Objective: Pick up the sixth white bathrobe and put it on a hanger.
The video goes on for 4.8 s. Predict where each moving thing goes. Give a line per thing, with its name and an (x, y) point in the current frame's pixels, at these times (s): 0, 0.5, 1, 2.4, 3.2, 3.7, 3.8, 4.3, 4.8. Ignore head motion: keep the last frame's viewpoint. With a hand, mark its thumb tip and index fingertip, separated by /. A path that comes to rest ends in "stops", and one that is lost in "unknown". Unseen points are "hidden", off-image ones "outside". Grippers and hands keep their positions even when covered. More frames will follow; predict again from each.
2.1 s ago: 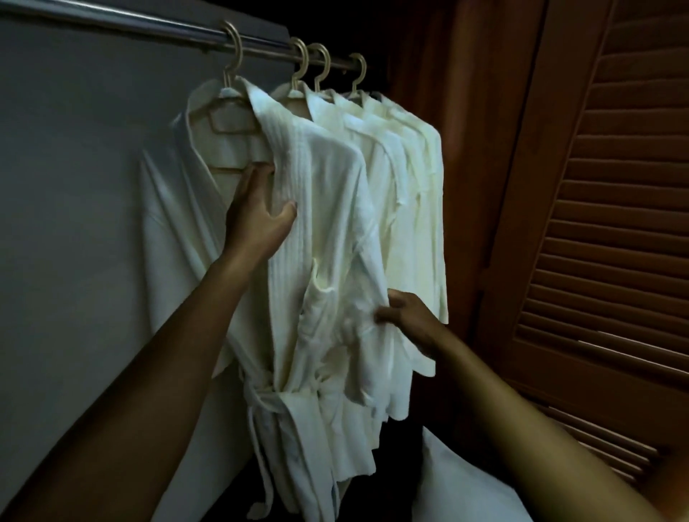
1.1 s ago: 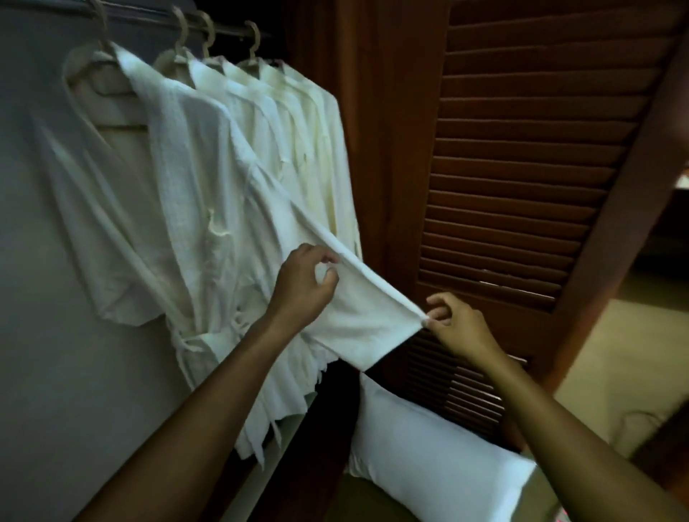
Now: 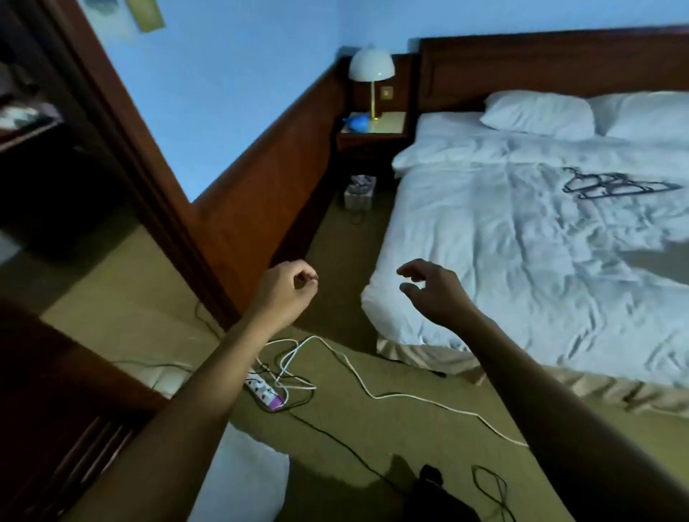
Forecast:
left hand: (316, 282)/(318, 281) (551, 247)/(552, 249) outside outside outside outside outside outside (673, 86)/(676, 82)
right hand: (403, 288)/(399, 276) (620, 288)/(618, 277) outside outside outside outside outside outside outside

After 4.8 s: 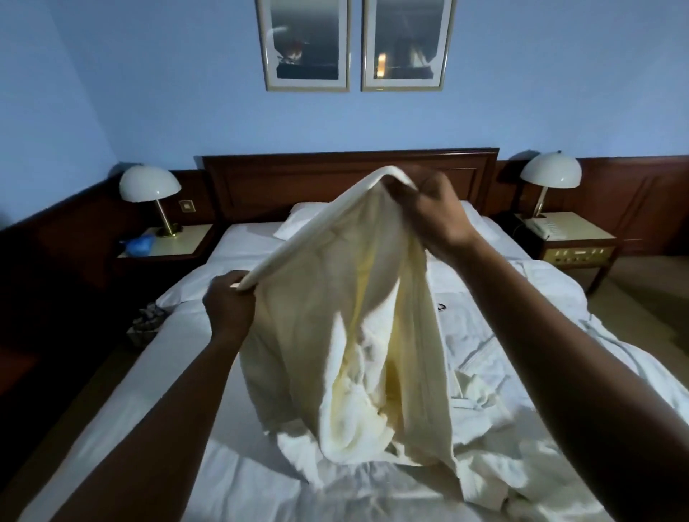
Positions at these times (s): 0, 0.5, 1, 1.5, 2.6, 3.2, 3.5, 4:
white bathrobe with pocket logo: (355, 334) (350, 249) (345, 304) (352, 304) (356, 339) (369, 343) (360, 361) (357, 356)
left hand: (251, 286)/(255, 280) (280, 83)/(276, 90) (260, 215)/(254, 211) (299, 174)/(295, 189) (310, 282)/(304, 295) (336, 328)/(330, 329) (320, 353)/(311, 357) (323, 358)/(321, 357)
right hand: (388, 180)/(386, 200) (404, 178)/(412, 144) (401, 163)/(385, 164) (391, 171)/(410, 201) (372, 271)/(373, 278) (358, 327)/(354, 325) (369, 349)/(369, 350) (374, 339)/(370, 337)

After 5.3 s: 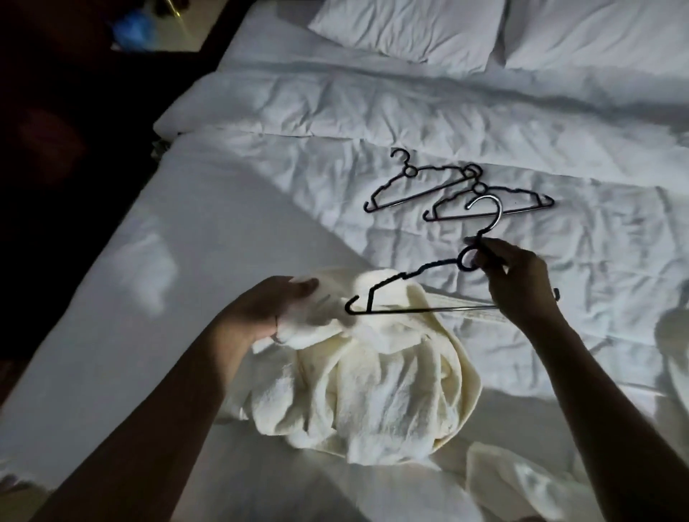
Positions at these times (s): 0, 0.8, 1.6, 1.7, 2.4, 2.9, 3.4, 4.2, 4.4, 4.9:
white bathrobe with pocket logo: (361, 371) (289, 484) outside outside (226, 472) outside outside (219, 414) (177, 398) outside
dark plastic hanger: (463, 280) (328, 509) (319, 481) (307, 451) (350, 308) (326, 295) (224, 351) outside outside hidden
left hand: (320, 283)/(316, 303) (290, 341)/(316, 304) (289, 324)/(318, 335) (267, 319)/(303, 344) outside (150, 286)/(83, 197) (22, 260)/outside outside unknown
right hand: (478, 258)/(467, 244) (371, 407)/(348, 403) (289, 317)/(270, 323) (304, 291)/(270, 315) (419, 103)/(421, 138) unknown

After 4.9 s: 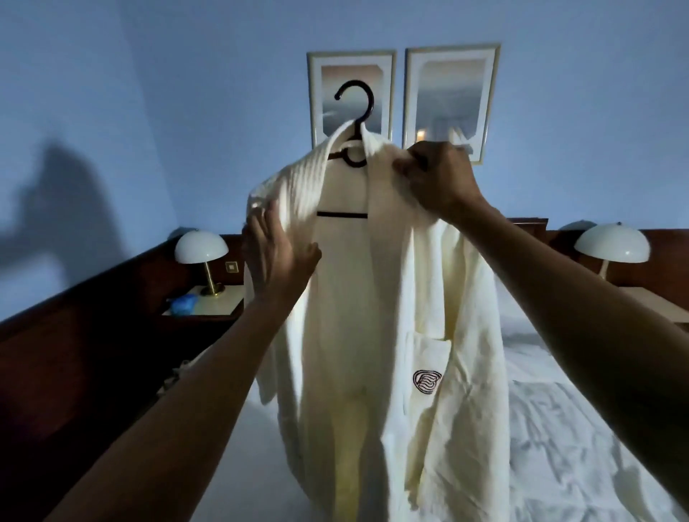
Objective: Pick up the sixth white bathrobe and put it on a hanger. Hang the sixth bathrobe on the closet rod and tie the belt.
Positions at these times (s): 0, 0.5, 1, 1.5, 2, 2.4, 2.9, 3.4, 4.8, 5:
white bathrobe with pocket logo: (371, 334) (358, 299) (395, 306) (434, 331) (464, 349) (467, 344) (298, 392) outside hidden hidden
dark plastic hanger: (351, 175) (353, 138) (405, 145) (459, 180) (448, 198) (453, 195) (276, 234) outside hidden hidden
left hand: (311, 248)/(272, 207) (316, 170)/(318, 144) (294, 270)/(275, 249) (296, 313)/(285, 310) (485, 364)/(409, 299) (455, 333)/(416, 306) (211, 389)/(206, 392) unknown
right hand: (401, 159)/(411, 175) (399, 131)/(409, 152) (454, 130)/(455, 145) (510, 168)/(514, 182) (501, 192)/(507, 212) (504, 189)/(511, 213) (319, 226)/(331, 245) outside unknown

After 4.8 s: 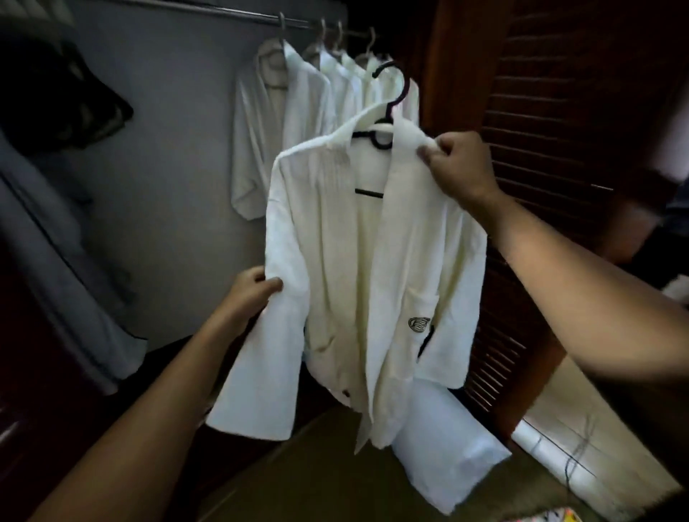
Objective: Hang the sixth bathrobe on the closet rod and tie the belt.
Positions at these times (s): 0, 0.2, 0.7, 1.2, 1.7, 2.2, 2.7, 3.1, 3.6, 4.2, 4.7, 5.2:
white bathrobe with tied belt: (282, 135) (282, 135) (282, 135) (282, 135) (282, 135) (277, 78) (259, 100) stops
white bathrobe with pocket logo: (366, 280) (322, 260) (275, 208) (275, 152) (271, 151) (275, 153) (266, 158) stops
dark plastic hanger: (379, 156) (328, 138) (264, 101) (248, 39) (247, 59) (257, 60) (253, 63) stops
left hand: (279, 285)/(284, 285) (251, 253)/(251, 245) (199, 169)/(185, 152) (218, 51)/(214, 43) (243, 38)/(246, 46) (268, 41)/(265, 51) (239, 97)/(232, 82) (248, 90)/(254, 96) (223, 101)/(212, 101) (251, 53)/(254, 56) (254, 78)/(239, 65) (274, 164)/(275, 163)
right hand: (420, 147)/(440, 171) (366, 131)/(381, 152) (298, 91)/(305, 104) (271, 20)/(267, 9) (273, 40)/(270, 32) (299, 38)/(303, 17) (278, 66)/(279, 64) (281, 61)/(283, 60) (276, 59)/(287, 59) (272, 45)/(281, 48) (272, 68)/(281, 42) (298, 145)/(303, 130)

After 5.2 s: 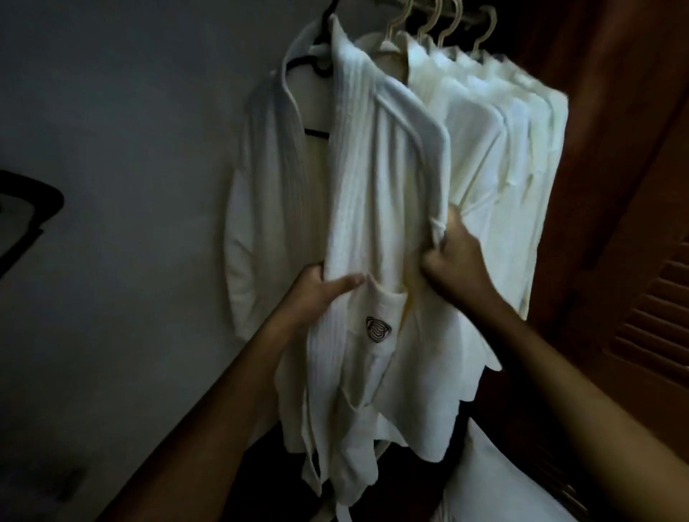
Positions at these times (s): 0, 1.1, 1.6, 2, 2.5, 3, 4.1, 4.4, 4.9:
white bathrobe with pocket logo: (344, 269) (288, 314) (243, 335) (259, 339) (272, 339) (265, 346) (258, 361) (269, 351) (347, 322)
left hand: (360, 280)/(357, 273) (294, 401)/(256, 395) (232, 450)/(186, 452) (252, 430)/(205, 438) (290, 436)/(243, 437) (283, 474)/(233, 469) (292, 467)/(252, 461) (291, 446)/(257, 433) (383, 378)/(358, 356)
right hand: (427, 250)/(428, 213) (370, 398)/(357, 393) (316, 409)/(312, 410) (352, 408)/(340, 404) (367, 399)/(371, 404) (352, 356)/(341, 363) (333, 477)/(319, 479) (379, 458)/(380, 478) (449, 452)/(448, 424)

